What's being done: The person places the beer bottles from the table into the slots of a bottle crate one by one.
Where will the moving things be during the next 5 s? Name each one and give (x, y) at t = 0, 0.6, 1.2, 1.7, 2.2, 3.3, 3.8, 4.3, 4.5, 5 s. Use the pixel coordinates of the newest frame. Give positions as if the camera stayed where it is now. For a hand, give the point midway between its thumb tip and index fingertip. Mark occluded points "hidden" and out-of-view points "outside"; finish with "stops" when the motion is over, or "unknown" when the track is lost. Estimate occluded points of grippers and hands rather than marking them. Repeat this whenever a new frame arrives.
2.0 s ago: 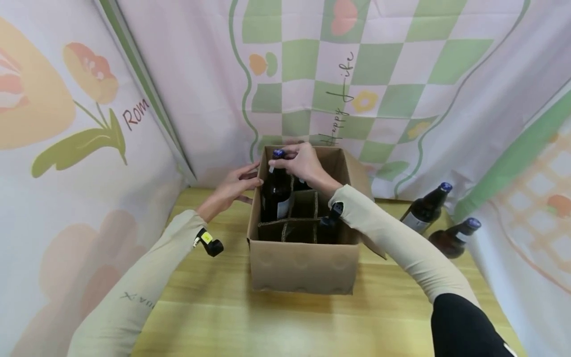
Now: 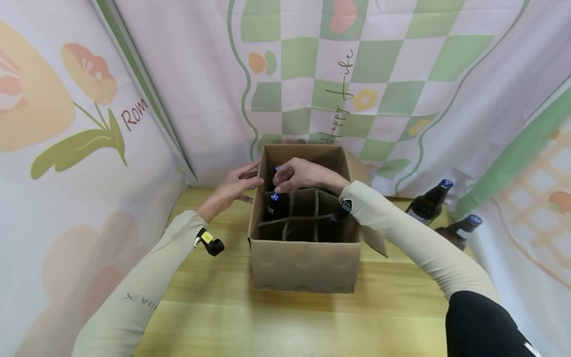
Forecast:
brown beer bottle with blue cap: (456, 234) (456, 234) (456, 234) (456, 234) (456, 234) (456, 234) (434, 229) (416, 225) (410, 223) (398, 211)
right hand: (288, 187) (309, 169) (334, 159) (362, 156) (394, 163) (454, 201) unknown

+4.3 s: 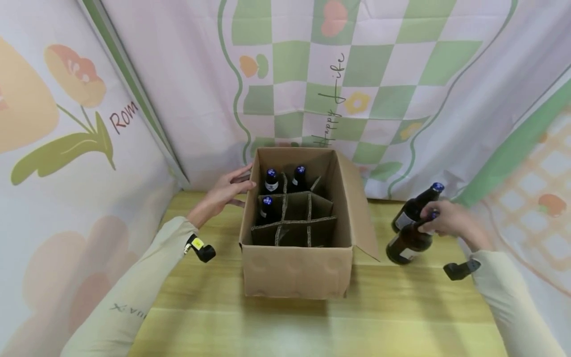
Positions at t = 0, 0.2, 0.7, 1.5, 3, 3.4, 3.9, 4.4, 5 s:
brown beer bottle with blue cap: (404, 233) (398, 230) (386, 218) (390, 217) (393, 212) (393, 211) (401, 206) (417, 183) (408, 163)

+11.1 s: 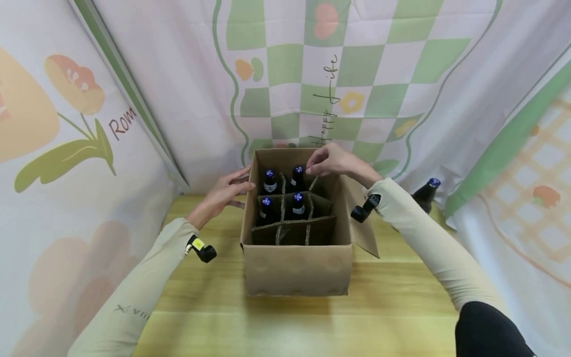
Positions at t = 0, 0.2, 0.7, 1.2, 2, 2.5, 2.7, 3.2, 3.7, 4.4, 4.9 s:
brown beer bottle with blue cap: (422, 198) (422, 198) (422, 198) (422, 198) (422, 198) (422, 198) (422, 198) (416, 205) (417, 205) (410, 204) (400, 206)
right hand: (319, 170) (324, 165) (339, 159) (366, 160) (406, 172) (424, 173) (436, 173) (440, 179) (439, 180) (430, 184) (429, 182)

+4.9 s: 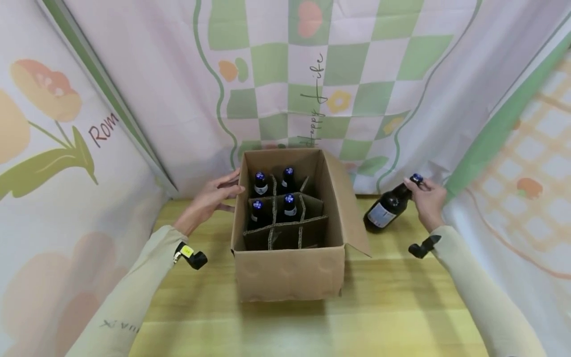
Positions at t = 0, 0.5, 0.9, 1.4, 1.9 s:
brown beer bottle with blue cap: (389, 206) (382, 205) (383, 200) (384, 192) (389, 181)
right hand: (418, 178) (412, 174) (413, 167) (413, 158) (420, 146)

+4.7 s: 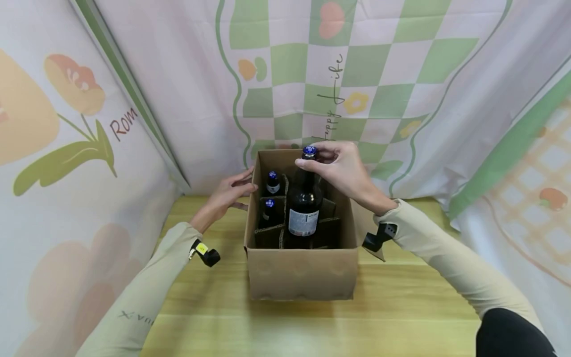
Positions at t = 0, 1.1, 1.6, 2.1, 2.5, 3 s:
brown beer bottle with blue cap: hidden (300, 216) (303, 218) (301, 217) (300, 222) (298, 240)

